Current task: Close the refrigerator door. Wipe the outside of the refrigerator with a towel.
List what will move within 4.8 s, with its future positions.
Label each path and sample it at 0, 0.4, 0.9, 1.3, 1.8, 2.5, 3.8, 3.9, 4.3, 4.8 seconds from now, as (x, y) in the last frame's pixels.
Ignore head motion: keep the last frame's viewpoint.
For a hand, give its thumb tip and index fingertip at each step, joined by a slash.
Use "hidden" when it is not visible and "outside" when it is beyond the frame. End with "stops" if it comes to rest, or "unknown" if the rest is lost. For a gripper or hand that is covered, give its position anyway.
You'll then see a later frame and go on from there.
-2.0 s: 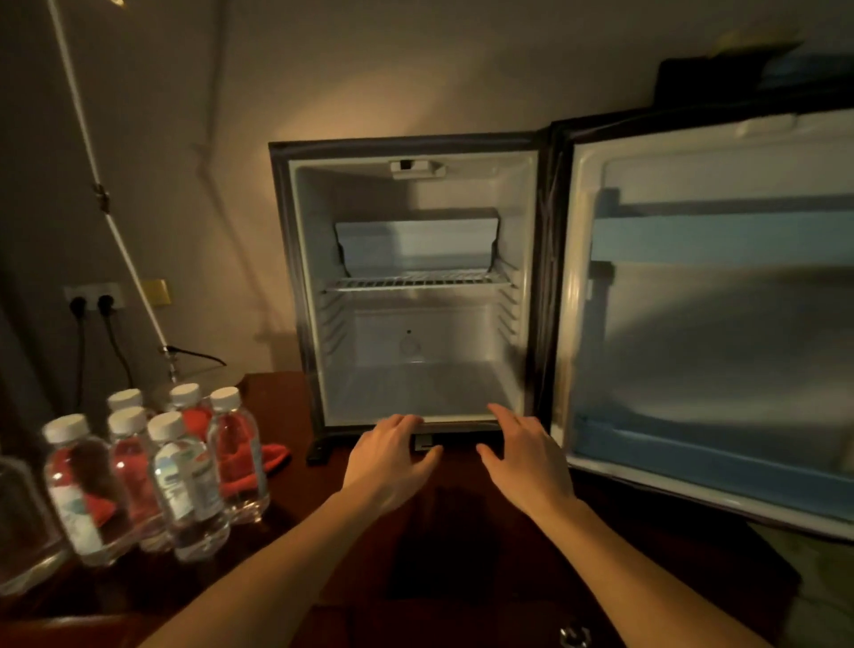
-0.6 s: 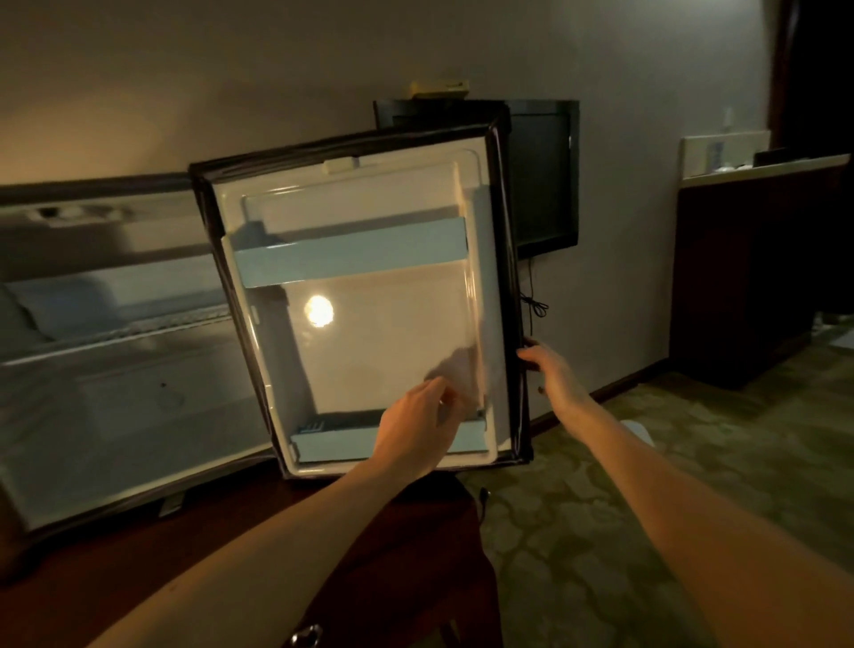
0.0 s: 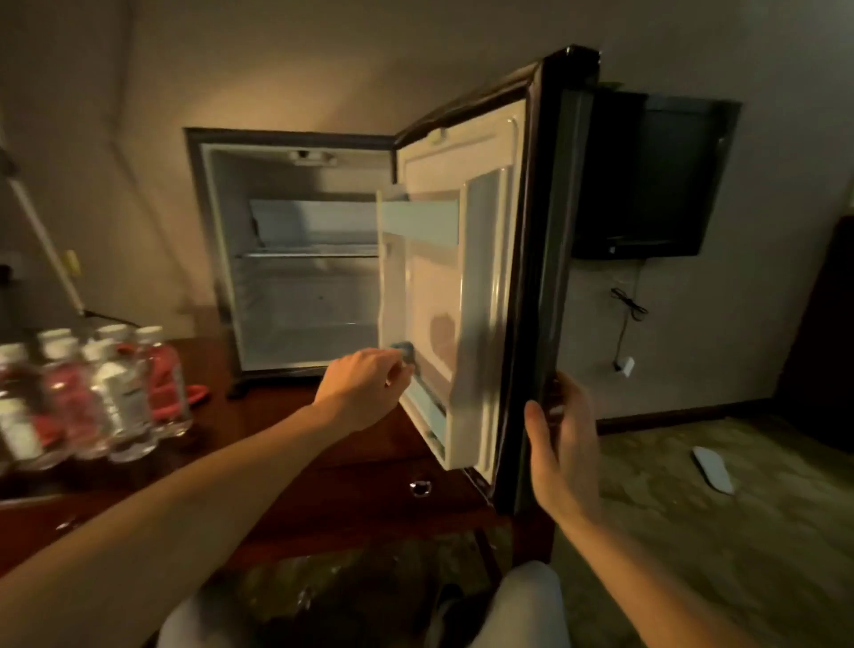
dark mini refrigerator door: (467, 287) (320, 268) (299, 254) (323, 251) (317, 258) stops
red towel: (133, 404) (133, 404) (133, 404) (133, 404) (133, 404) (139, 405) (361, 382) (357, 385) (304, 388) (299, 372)
left hand: (410, 366)/(389, 380) (215, 375)/(201, 399) (199, 401)/(200, 400) (259, 382)/(251, 345) (250, 389)/(247, 371) (218, 417)/(215, 410) (326, 391)/(318, 387) (306, 385)/(299, 379) (277, 353)/(291, 331) (270, 333)/(267, 328)
right hand: (533, 400)/(534, 372) (305, 421)/(322, 390) (228, 381)/(244, 354) (260, 357)/(259, 329) (260, 375)/(257, 348) (156, 401)/(165, 401) (351, 319)/(360, 324) (368, 321)/(373, 321) (305, 357)/(318, 327) (300, 345)/(300, 319)

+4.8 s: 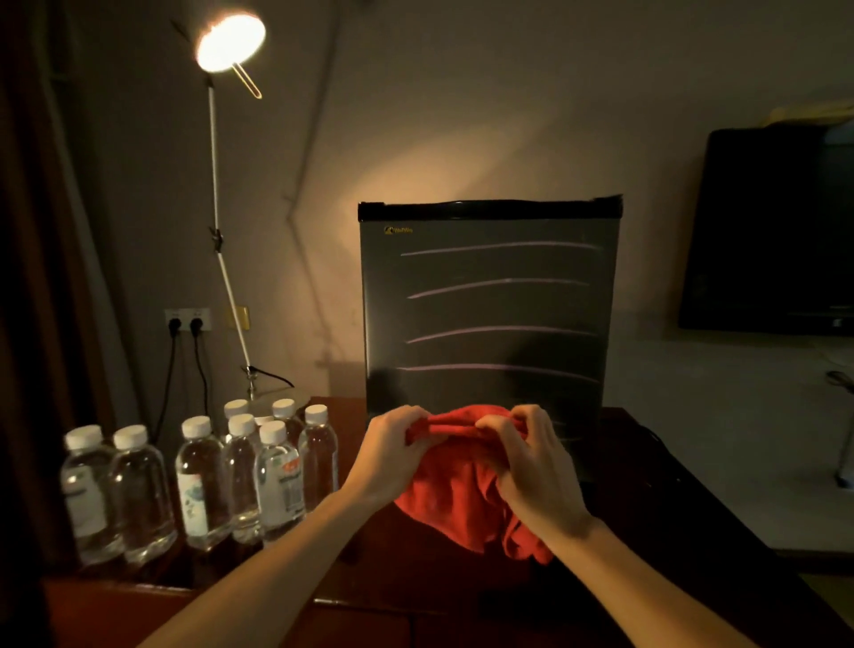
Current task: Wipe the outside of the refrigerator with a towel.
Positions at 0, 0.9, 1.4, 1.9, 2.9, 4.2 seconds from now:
red towel: (464, 478) (416, 543) (443, 406) (435, 315) (434, 306) (574, 292)
left hand: (443, 434)/(441, 427) (410, 484)/(422, 475) (395, 393)/(390, 378) (379, 349)/(372, 327) (388, 343)/(384, 322) (499, 322)/(494, 282)
right hand: (479, 455)/(484, 424) (441, 554)/(431, 499) (459, 396)/(456, 358) (396, 331)/(394, 281) (407, 298)/(390, 286) (568, 285)/(567, 250)

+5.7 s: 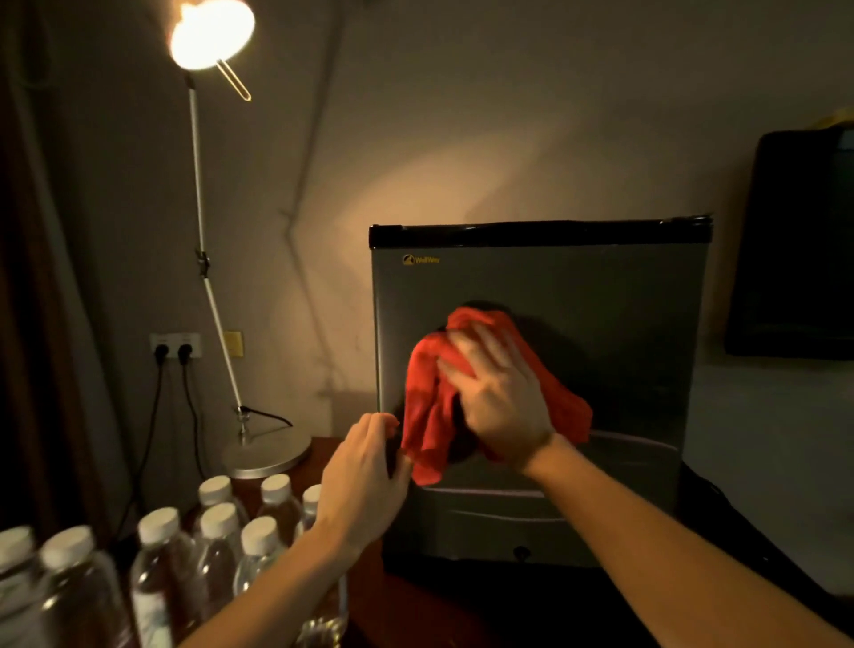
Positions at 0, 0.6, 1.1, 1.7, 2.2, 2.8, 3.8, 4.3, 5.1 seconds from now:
red towel: (480, 390) (462, 456) (512, 449) (685, 478) (656, 443) (436, 512) (637, 548) (609, 443) (456, 518)
left hand: (406, 458)/(398, 433) (393, 471)/(384, 447) (433, 478)/(426, 452) (483, 486)/(476, 452) (486, 480)/(479, 449) (406, 524)/(403, 513) (480, 531)/(472, 517) (506, 493)/(492, 474) (408, 529)/(401, 522)
right hand: (465, 389)/(445, 358) (443, 456)/(432, 441) (470, 439)/(467, 408) (665, 462)/(652, 434) (616, 419)/(607, 401) (390, 515)/(380, 494) (610, 544)/(581, 520) (619, 416)/(599, 397) (404, 526)/(392, 502)

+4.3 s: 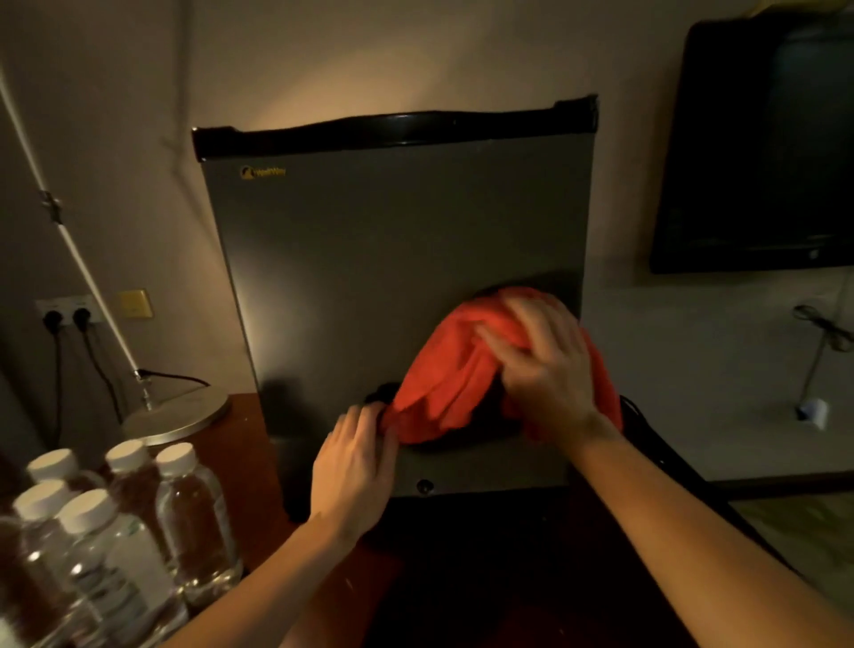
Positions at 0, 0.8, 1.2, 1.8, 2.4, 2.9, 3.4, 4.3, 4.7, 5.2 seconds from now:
red towel: (496, 367) (351, 461) (279, 339) (434, 431) (610, 489) (664, 387) (770, 253) outside (767, 209) (661, 190)
left hand: (392, 430)/(383, 413) (279, 480)/(275, 474) (230, 498)/(226, 497) (317, 468)/(314, 431) (573, 477)/(565, 451) (651, 378)/(634, 364) (754, 218)/(712, 221) (831, 122)/(790, 134) (677, 178)/(654, 183) (598, 254)/(582, 244)
right hand: (507, 338)/(486, 320) (293, 476)/(284, 452) (273, 316)/(248, 289) (461, 411)/(432, 369) (611, 450)/(582, 394) (649, 352)/(646, 311) (733, 232)/(717, 175) outside/(830, 73) (753, 178)/(711, 129) (647, 165)/(623, 126)

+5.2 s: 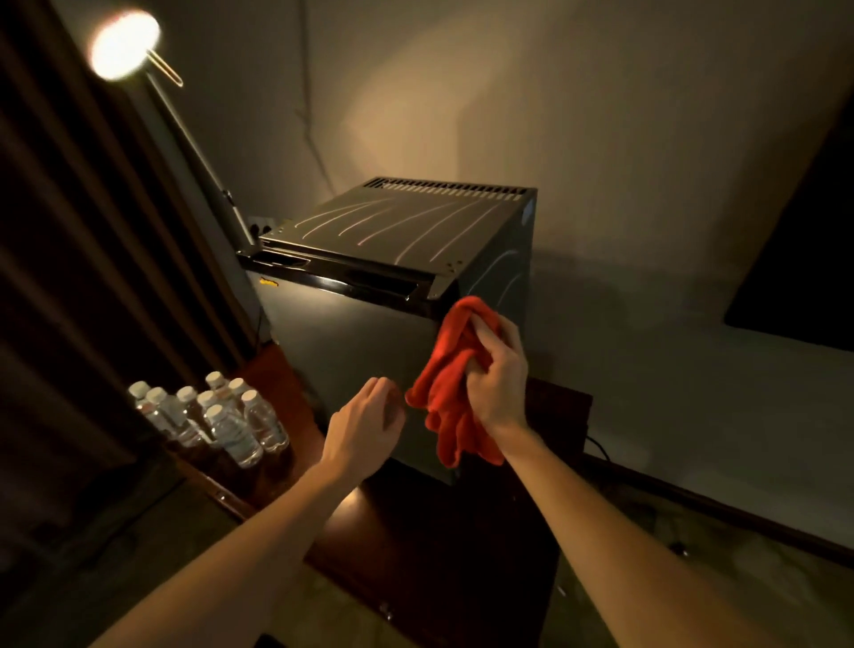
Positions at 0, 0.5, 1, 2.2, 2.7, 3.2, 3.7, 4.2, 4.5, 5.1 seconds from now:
red towel: (458, 382) (444, 419) (450, 493) (440, 389) (451, 498) (482, 497) (513, 446) (513, 416) (576, 394) (616, 385)
left hand: (401, 409)/(398, 397) (402, 418)/(399, 410) (415, 466)/(410, 453) (390, 442)/(385, 436) (405, 455)/(404, 447) (404, 443)/(398, 431) (420, 422)/(412, 418) (493, 408)/(485, 400) (556, 379)/(550, 378) (577, 353)/(574, 355)
right hand: (470, 353)/(469, 313) (449, 409)/(445, 386) (454, 483)/(454, 463) (448, 371)/(466, 341) (465, 469)/(465, 455) (489, 456)/(485, 454) (508, 411)/(502, 385) (505, 380)/(499, 348) (557, 367)/(542, 334) (624, 346)/(589, 321)

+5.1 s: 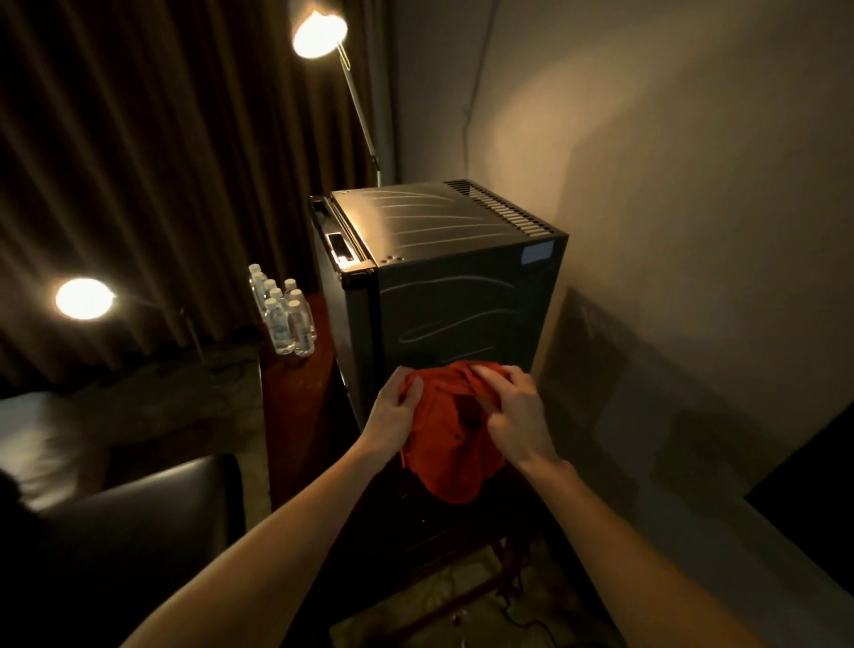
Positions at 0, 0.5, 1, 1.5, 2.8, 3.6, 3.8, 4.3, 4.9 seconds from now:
red towel: (451, 428) (432, 409) (408, 297) (453, 311) (437, 362) (461, 379) (411, 409) (485, 389) (443, 431)
left hand: (422, 374)/(429, 378) (436, 356)/(437, 357) (377, 376)/(378, 369) (408, 386)/(412, 376) (398, 416)/(406, 404) (392, 434)/(398, 425) (382, 440)/(381, 439) (390, 436)/(390, 432) (386, 452)/(387, 445)
right hand: (494, 406)/(474, 363) (432, 381)/(453, 351) (380, 291)/(398, 261) (455, 293)/(480, 271) (410, 376)/(413, 340) (459, 373)/(469, 354) (387, 413)/(397, 389) (489, 382)/(495, 366) (433, 432)/(444, 413)

